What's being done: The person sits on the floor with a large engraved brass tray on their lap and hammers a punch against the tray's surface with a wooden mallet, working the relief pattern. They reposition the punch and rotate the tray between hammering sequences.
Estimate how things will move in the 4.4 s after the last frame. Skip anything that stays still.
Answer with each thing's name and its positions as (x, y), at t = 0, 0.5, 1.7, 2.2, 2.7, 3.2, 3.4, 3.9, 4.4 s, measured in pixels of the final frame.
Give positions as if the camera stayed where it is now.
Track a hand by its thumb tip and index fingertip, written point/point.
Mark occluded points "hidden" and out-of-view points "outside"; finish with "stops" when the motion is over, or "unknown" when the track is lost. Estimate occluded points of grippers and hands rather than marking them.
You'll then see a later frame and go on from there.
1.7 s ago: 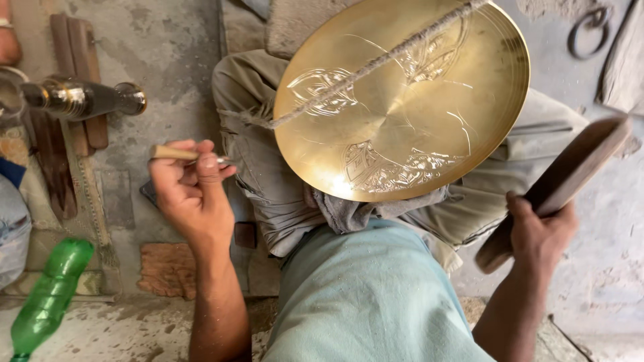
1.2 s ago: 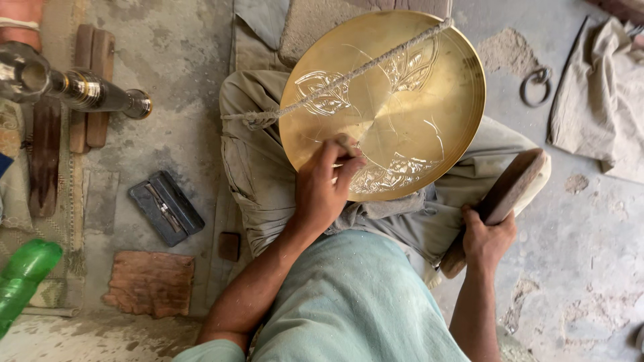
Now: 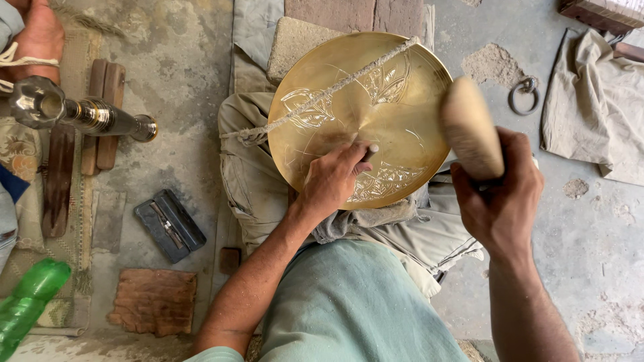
wooden mallet bar: (485, 153) (481, 151) (467, 206) (469, 188) (452, 169) (443, 161) (420, 152) (452, 162) (473, 161)
wooden-handled engraving punch: (368, 154) (351, 157) (387, 175) (363, 168) hidden hidden hidden hidden hidden
left hand: (372, 165)/(368, 145) (363, 164)/(353, 156) (374, 169)/(390, 166) (368, 170)/(377, 158) (357, 171)/(352, 156) (351, 176)/(343, 171) (348, 180)/(338, 176) (350, 177)/(345, 170) (367, 177)/(362, 161)
right hand: (461, 167)/(486, 142) (471, 162)/(488, 140) (461, 215)/(471, 194) (459, 178)/(469, 163) (460, 172)/(458, 145) (438, 158)/(429, 146) (434, 156)/(424, 142) (466, 162)/(462, 139) (475, 172)/(478, 138)

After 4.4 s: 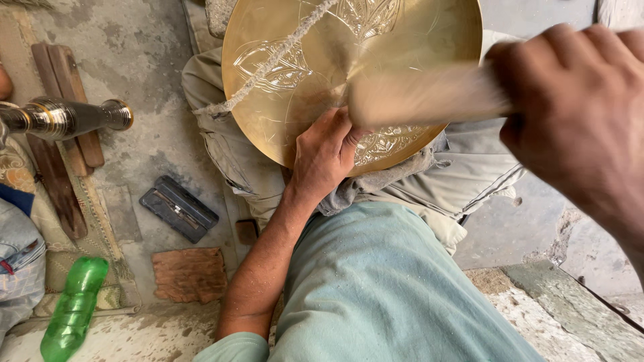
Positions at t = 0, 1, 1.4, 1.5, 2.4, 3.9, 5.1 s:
wooden mallet bar: (503, 88) (514, 67) (506, 82) (524, 67) (541, 66) (530, 124) (520, 121)
wooden-handled engraving punch: hidden (361, 118) (361, 117) (361, 117) (290, 124) hidden (230, 205)
left hand: (372, 125)/(363, 107) (371, 125)/(364, 109) (369, 125)/(362, 108) (369, 124)/(362, 108) (306, 123)/(296, 115) (255, 183)/(246, 162) (231, 180)/(222, 182)
right hand: (506, 101)/(511, 56) (497, 80)/(504, 59) (491, 79)/(496, 54) (492, 89)/(502, 53) (524, 76)/(542, 48) (490, 111)/(512, 102) (479, 109)/(504, 104)

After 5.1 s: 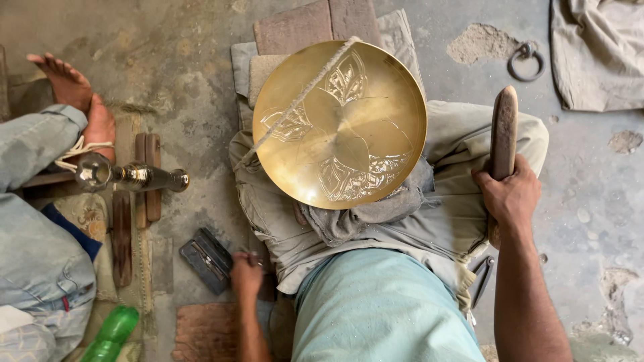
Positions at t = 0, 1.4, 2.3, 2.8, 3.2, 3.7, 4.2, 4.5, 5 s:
engraved brass tray: (340, 125) (340, 125) (340, 125) (343, 130) (341, 120) (342, 132) (347, 132) (357, 134) (367, 139)
wooden mallet bar: (501, 166) (472, 129) (480, 197) (425, 231) stops
wooden-handled engraving punch: (254, 262) (372, 170) (195, 191) (218, 178) (216, 157) (218, 182) (226, 172) stops
stiff whitish rope piece: (302, 98) (302, 98) (302, 98) (294, 113) (302, 107) (280, 112) (308, 109) stops
left hand: (257, 239)/(249, 241) (377, 183)/(374, 164) (213, 183)/(189, 179) (231, 177)/(225, 173) (235, 157)/(229, 155) (229, 182)/(222, 182) (243, 172)/(238, 174) stops
right hand: (471, 164)/(494, 160) (470, 148)/(467, 114) (463, 215)/(490, 189) (428, 137)/(433, 137) (399, 62)/(410, 47) (421, 112)/(424, 102) (432, 102)/(439, 87) (435, 124)/(440, 109) (432, 161)/(443, 159)

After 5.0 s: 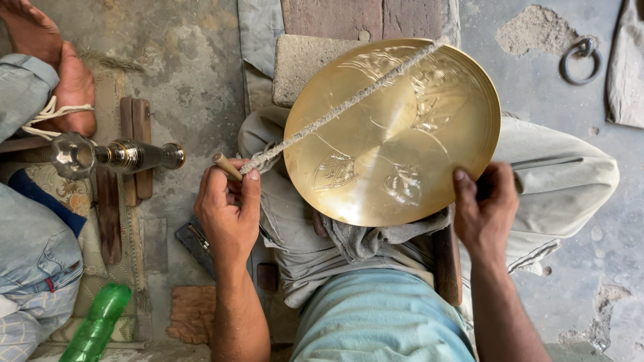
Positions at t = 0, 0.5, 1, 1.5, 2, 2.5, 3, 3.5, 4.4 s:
engraved brass tray: (391, 133) (379, 132) (379, 132) (381, 128) (378, 131) stops
wooden mallet bar: (447, 247) (447, 247) (447, 247) (447, 247) (447, 247) (447, 247) (456, 239) (587, 185) (521, 147)
wooden-handled engraving punch: (231, 170) (233, 168) (249, 129) (245, 131) (246, 138) (233, 156) (323, 177) (382, 162) (383, 169)
stiff whitish rope piece: (344, 107) (341, 108) (371, 106) (363, 95) (353, 91) (362, 112) (348, 120) stops
left hand: (253, 170)/(245, 169) (254, 167)/(246, 166) (268, 136)/(259, 132) (266, 136)/(256, 135) (266, 146)/(258, 142) (253, 164)/(244, 153) (345, 186)/(333, 168) (399, 176)/(383, 159) (394, 181)/(381, 160)
right hand: (461, 169)/(473, 168) (433, 55)/(443, 17) (494, 88)/(507, 77) (468, 115)/(477, 105) (469, 43)/(436, 43) (531, 85)/(506, 79) (437, 240)/(468, 201) (536, 204)/(580, 192) (547, 158)/(523, 116)

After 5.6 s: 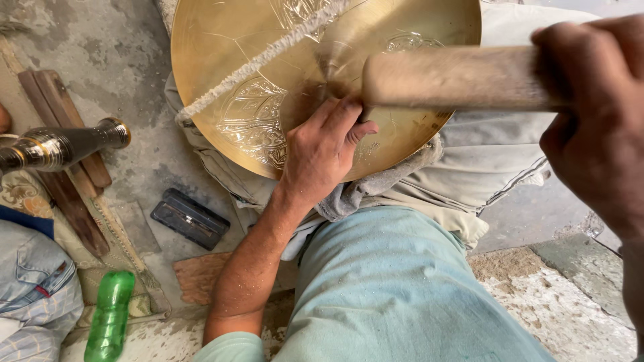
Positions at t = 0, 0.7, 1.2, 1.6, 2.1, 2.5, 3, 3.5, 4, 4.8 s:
wooden mallet bar: (528, 78) (536, 115) (540, 140) (516, 159) (497, 111) (496, 81) (476, 112) (542, 122) (530, 136) (498, 136)
wooden-handled engraving punch: (362, 115) (379, 113) (391, 122) (397, 134) (355, 124) (348, 117) (344, 119) (369, 116) (374, 119) (378, 120)
left hand: (377, 127)/(364, 97) (380, 134)/(381, 97) (372, 137)/(391, 109) (369, 139)/(401, 121) (366, 136)/(355, 115) (358, 133)/(349, 108) (351, 137)/(345, 108) (368, 135)/(371, 108) (366, 135)/(371, 112) (364, 136)/(376, 112)
right hand: (564, 81)/(555, 35) (555, 132)/(552, 90) (507, 163)/(538, 133) (490, 167)/(525, 138) (517, 110)/(513, 86) (500, 111)/(526, 45) (481, 146)/(489, 95) (512, 148)/(544, 101) (507, 161)/(536, 110) (500, 167)/(534, 109)

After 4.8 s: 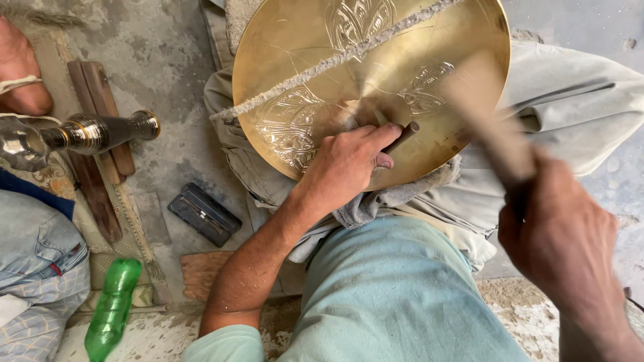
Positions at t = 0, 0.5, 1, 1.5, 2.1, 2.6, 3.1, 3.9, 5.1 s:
wooden mallet bar: (513, 166) (505, 187) (520, 165) (515, 106) (507, 90) (500, 77) (494, 73) (471, 72) (496, 92)
wooden-handled engraving punch: (399, 139) (396, 143) (323, 112) (348, 121) (356, 113) (356, 111) (349, 116) (337, 128) (353, 127)
left hand: (383, 153)/(398, 131) (381, 156)/(395, 133) (347, 124)/(330, 115) (362, 131)/(348, 109) (364, 121)/(358, 92) (364, 124)/(353, 96) (360, 129)/(346, 104) (357, 134)/(338, 132) (367, 140)/(350, 120)
right hand: (513, 195)/(550, 143) (512, 200)/(520, 159) (519, 196)/(545, 143) (530, 131)/(541, 75) (551, 102)/(544, 34) (536, 106)/(526, 44) (525, 91)/(516, 24) (521, 91)/(504, 30) (537, 108)/(518, 53)

